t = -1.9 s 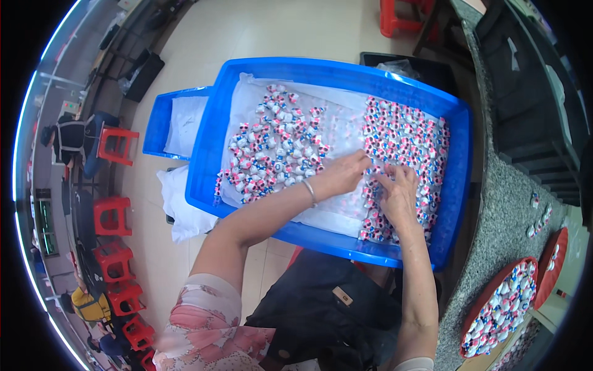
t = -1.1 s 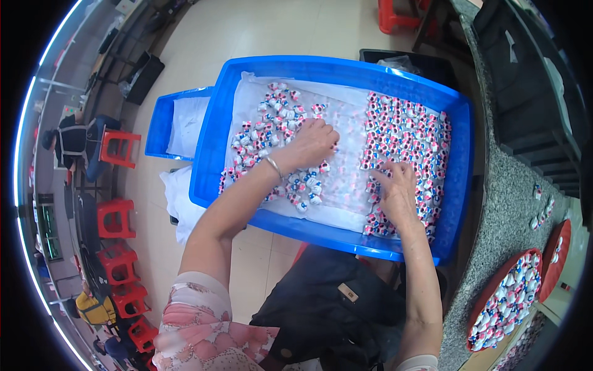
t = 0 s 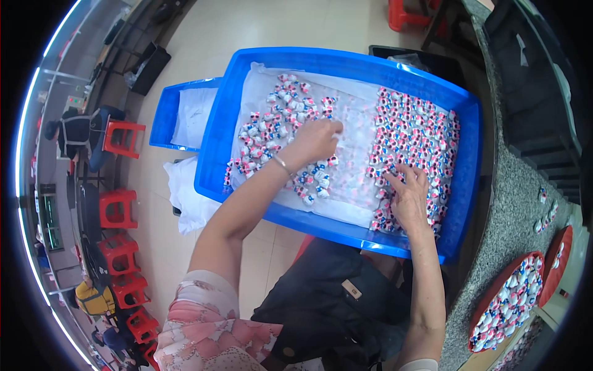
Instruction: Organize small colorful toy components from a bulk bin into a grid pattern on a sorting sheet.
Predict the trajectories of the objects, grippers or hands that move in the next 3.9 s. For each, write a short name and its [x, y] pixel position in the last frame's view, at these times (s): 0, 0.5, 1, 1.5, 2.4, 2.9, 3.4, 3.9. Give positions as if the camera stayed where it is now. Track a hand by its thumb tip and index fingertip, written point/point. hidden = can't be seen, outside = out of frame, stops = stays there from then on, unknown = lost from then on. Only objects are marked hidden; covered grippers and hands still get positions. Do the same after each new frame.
small white, pink and blue toy figure: [337, 135] [380, 179] [371, 184] [371, 184] hidden hidden hidden hidden
small white, pink and blue toy figure: hidden hidden hidden hidden hidden [358, 181] [369, 205] [366, 207]
left hand: [332, 142]/[336, 140] [365, 191]/[373, 184] [335, 164]/[338, 159] [335, 165]/[342, 160] [338, 161]/[343, 154] [349, 188]/[356, 180] [366, 212]/[361, 200] [314, 177]/[323, 175]
right hand: [402, 194]/[388, 176] [389, 203]/[377, 188] [397, 197]/[385, 183] [400, 203]/[391, 187] [393, 212]/[380, 197] [397, 209]/[391, 195] [381, 218]/[374, 211] [389, 213]/[387, 202]

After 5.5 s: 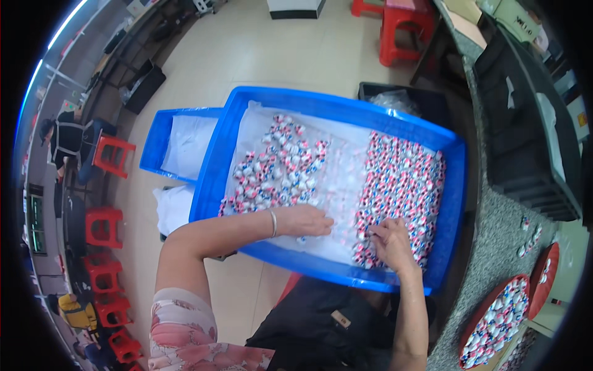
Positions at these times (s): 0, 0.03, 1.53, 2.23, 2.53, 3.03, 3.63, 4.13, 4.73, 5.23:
small white, pink and blue toy figure: hidden hidden hidden [321, 158] [318, 156] [320, 155] [358, 151] [362, 150] hidden hidden
small white, pink and blue toy figure: hidden hidden hidden hidden hidden hidden [315, 155] [324, 152] [363, 157] [356, 159]
left hand: [315, 229]/[318, 228] [316, 229]/[318, 228] [360, 149]/[362, 140] [309, 162]/[311, 155] [305, 167]/[310, 163] [309, 170]/[316, 167] [359, 156]/[358, 145] [323, 156]/[326, 147] [359, 160]/[354, 153] [316, 176]/[319, 173]
right hand: [375, 238]/[370, 229] [375, 236]/[371, 227] [376, 151]/[368, 140] [376, 158]/[368, 143] [382, 165]/[370, 150] [387, 167]/[379, 152] [375, 172]/[367, 154] [381, 168]/[371, 150] [378, 175]/[366, 159] [384, 180]/[371, 163]

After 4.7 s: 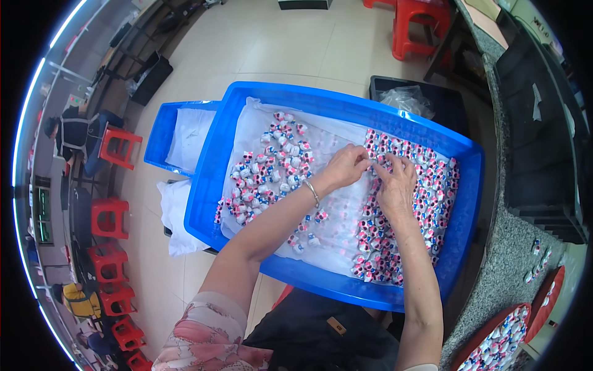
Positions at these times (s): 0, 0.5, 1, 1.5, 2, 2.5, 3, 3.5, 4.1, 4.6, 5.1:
small white, pink and blue toy figure: [322, 216] [322, 216] [322, 216] [322, 216] [345, 191] [364, 187] [366, 185] [366, 185] hidden hidden hidden
small white, pink and blue toy figure: [313, 240] [313, 240] [313, 240] [313, 240] [313, 240] [313, 240] [319, 234] [335, 213] [360, 195] [360, 196] hidden
small white, pink and blue toy figure: hidden hidden hidden hidden hidden hidden hidden [301, 246] [301, 246] [328, 229] [355, 211]
left hand: [367, 164]/[363, 157] [320, 180]/[324, 176] [368, 173]/[357, 168] [347, 192]/[344, 183] [344, 205]/[348, 194] [362, 187]/[358, 184] [321, 239]/[323, 228] [335, 221]/[341, 213] [357, 201]/[360, 188] [298, 246]/[305, 243] [349, 217]/[358, 206]
right hand: [387, 182]/[374, 165] [393, 188]/[380, 169] [383, 197]/[375, 178] [386, 195]/[375, 176] [388, 203]/[378, 183] [380, 203]/[371, 185] [389, 203]/[378, 182] [388, 210]/[377, 192] [382, 214]/[369, 200] [385, 218]/[372, 201] [386, 221]/[377, 204]

